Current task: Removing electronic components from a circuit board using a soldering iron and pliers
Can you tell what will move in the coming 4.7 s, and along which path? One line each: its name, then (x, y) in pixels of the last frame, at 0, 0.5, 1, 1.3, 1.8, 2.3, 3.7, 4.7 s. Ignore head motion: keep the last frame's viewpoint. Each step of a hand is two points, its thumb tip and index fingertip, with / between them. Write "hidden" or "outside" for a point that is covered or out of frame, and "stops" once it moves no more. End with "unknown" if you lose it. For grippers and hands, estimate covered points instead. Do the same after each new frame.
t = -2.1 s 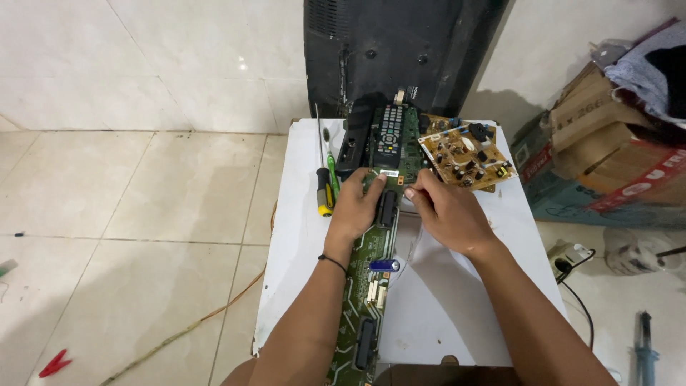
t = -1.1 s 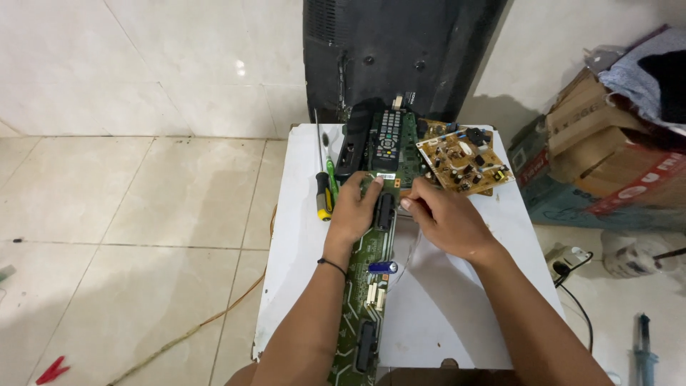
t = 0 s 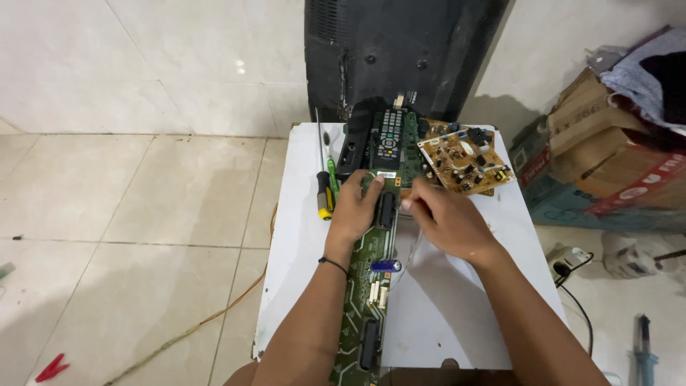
red-handled pliers: (418, 202) (451, 178) (444, 178) (429, 186) (418, 196) (417, 199) (415, 197) (440, 206)
left hand: (378, 174)/(376, 176) (383, 175)/(380, 173) (380, 173)/(381, 170) (383, 174)/(384, 169) (385, 176)/(386, 170) (393, 180)/(385, 169) (387, 178)/(383, 172) (387, 184)/(393, 163)
right hand: (412, 201)/(415, 205) (437, 176)/(446, 173) (432, 182)/(434, 163) (423, 189)/(420, 176) (417, 198)/(420, 212) (414, 200)/(418, 214) (413, 199)/(414, 208) (402, 198)/(421, 213)

